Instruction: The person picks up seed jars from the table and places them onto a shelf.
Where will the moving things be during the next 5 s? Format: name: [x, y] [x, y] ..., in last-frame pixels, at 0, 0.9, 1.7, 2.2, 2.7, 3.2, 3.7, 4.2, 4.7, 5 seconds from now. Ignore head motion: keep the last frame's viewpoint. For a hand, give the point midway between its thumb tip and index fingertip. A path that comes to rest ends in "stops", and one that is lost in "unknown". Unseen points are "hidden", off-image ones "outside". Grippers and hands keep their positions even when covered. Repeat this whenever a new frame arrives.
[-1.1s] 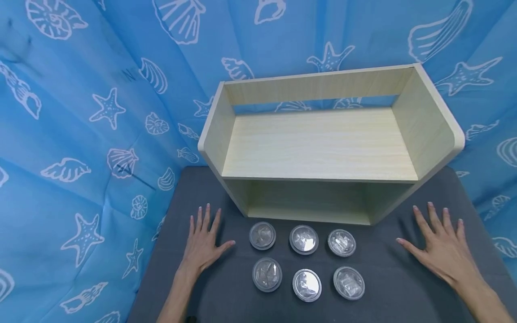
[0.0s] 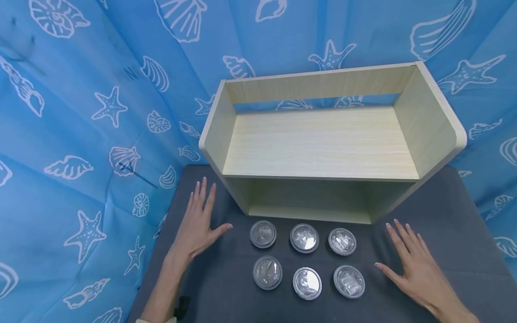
clear plastic seed jar: [349, 282] [349, 282] [349, 280] [348, 275] [344, 262] [338, 249] [318, 230] [301, 213] [284, 189] [276, 177]
left hand: [227, 205] [216, 185] [213, 161] [212, 148] [214, 141] [213, 135] [212, 132] stops
right hand: [387, 245] [358, 272] [350, 280] [349, 276] [345, 264] [340, 251] [320, 231] [302, 214] [285, 191] [277, 177]

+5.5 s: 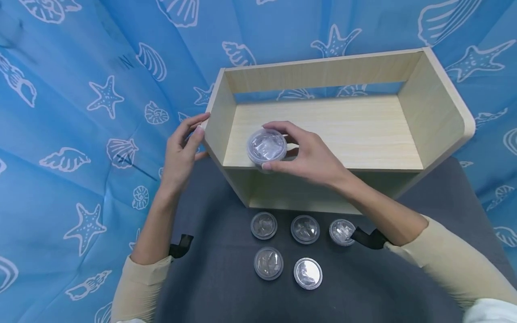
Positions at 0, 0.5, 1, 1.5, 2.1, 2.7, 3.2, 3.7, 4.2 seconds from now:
clear plastic seed jar: [267, 150] [255, 134] [251, 129] stops
right hand: [269, 147] [257, 131] [251, 124] [249, 126] [250, 128] [273, 130] [298, 140] [319, 160] [342, 177]

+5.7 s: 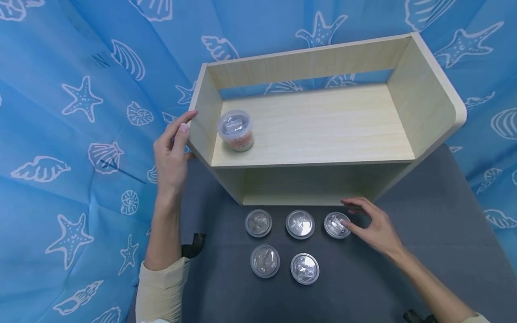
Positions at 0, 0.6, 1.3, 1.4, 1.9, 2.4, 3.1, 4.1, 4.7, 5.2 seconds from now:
clear plastic seed jar: [338, 225] [338, 225] [337, 224] [337, 225] [336, 222] [336, 219] [332, 215] [326, 199] [327, 189] [323, 174]
right hand: [348, 213] [341, 221] [341, 224] [341, 224] [341, 221] [340, 218] [338, 216] [335, 204] [335, 192] [332, 178]

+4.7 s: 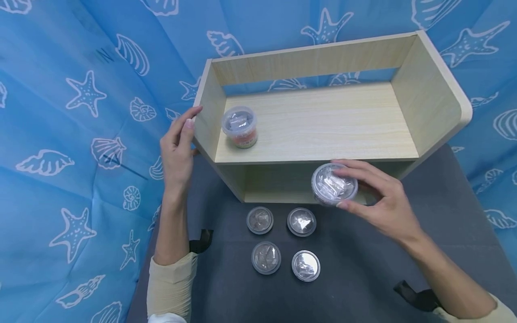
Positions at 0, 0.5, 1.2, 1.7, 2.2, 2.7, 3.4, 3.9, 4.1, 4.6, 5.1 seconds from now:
clear plastic seed jar: [334, 185] [329, 170] [318, 144] [311, 130] [306, 124] stops
right hand: [340, 189] [336, 175] [323, 146] [316, 129] [312, 119] [310, 114] [313, 113] [335, 120] [343, 134] [344, 167] [331, 199]

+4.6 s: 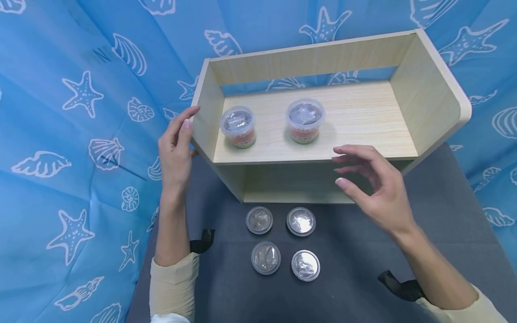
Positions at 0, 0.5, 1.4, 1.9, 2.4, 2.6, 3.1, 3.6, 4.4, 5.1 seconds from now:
clear plastic seed jar: [305, 266] [305, 266] [305, 266] [305, 266] [305, 266] [305, 266] [305, 266] [305, 262] [308, 255] [319, 234]
right hand: [344, 167] [331, 199] [315, 231] [312, 241] [308, 253] [308, 258] [307, 266] [307, 269] [310, 260] [320, 238]

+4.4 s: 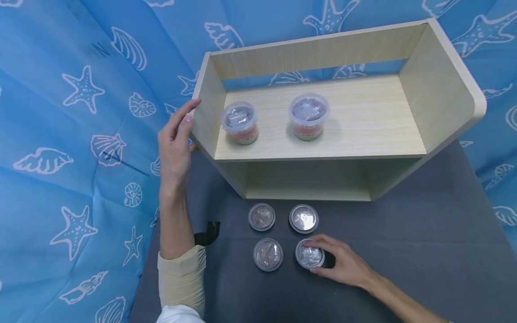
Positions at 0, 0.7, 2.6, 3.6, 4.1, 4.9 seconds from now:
clear plastic seed jar: [310, 255] [321, 234] [374, 169] [382, 124] [376, 115] [371, 113]
right hand: [312, 258] [323, 236] [379, 170] [385, 122] [381, 112] [374, 109]

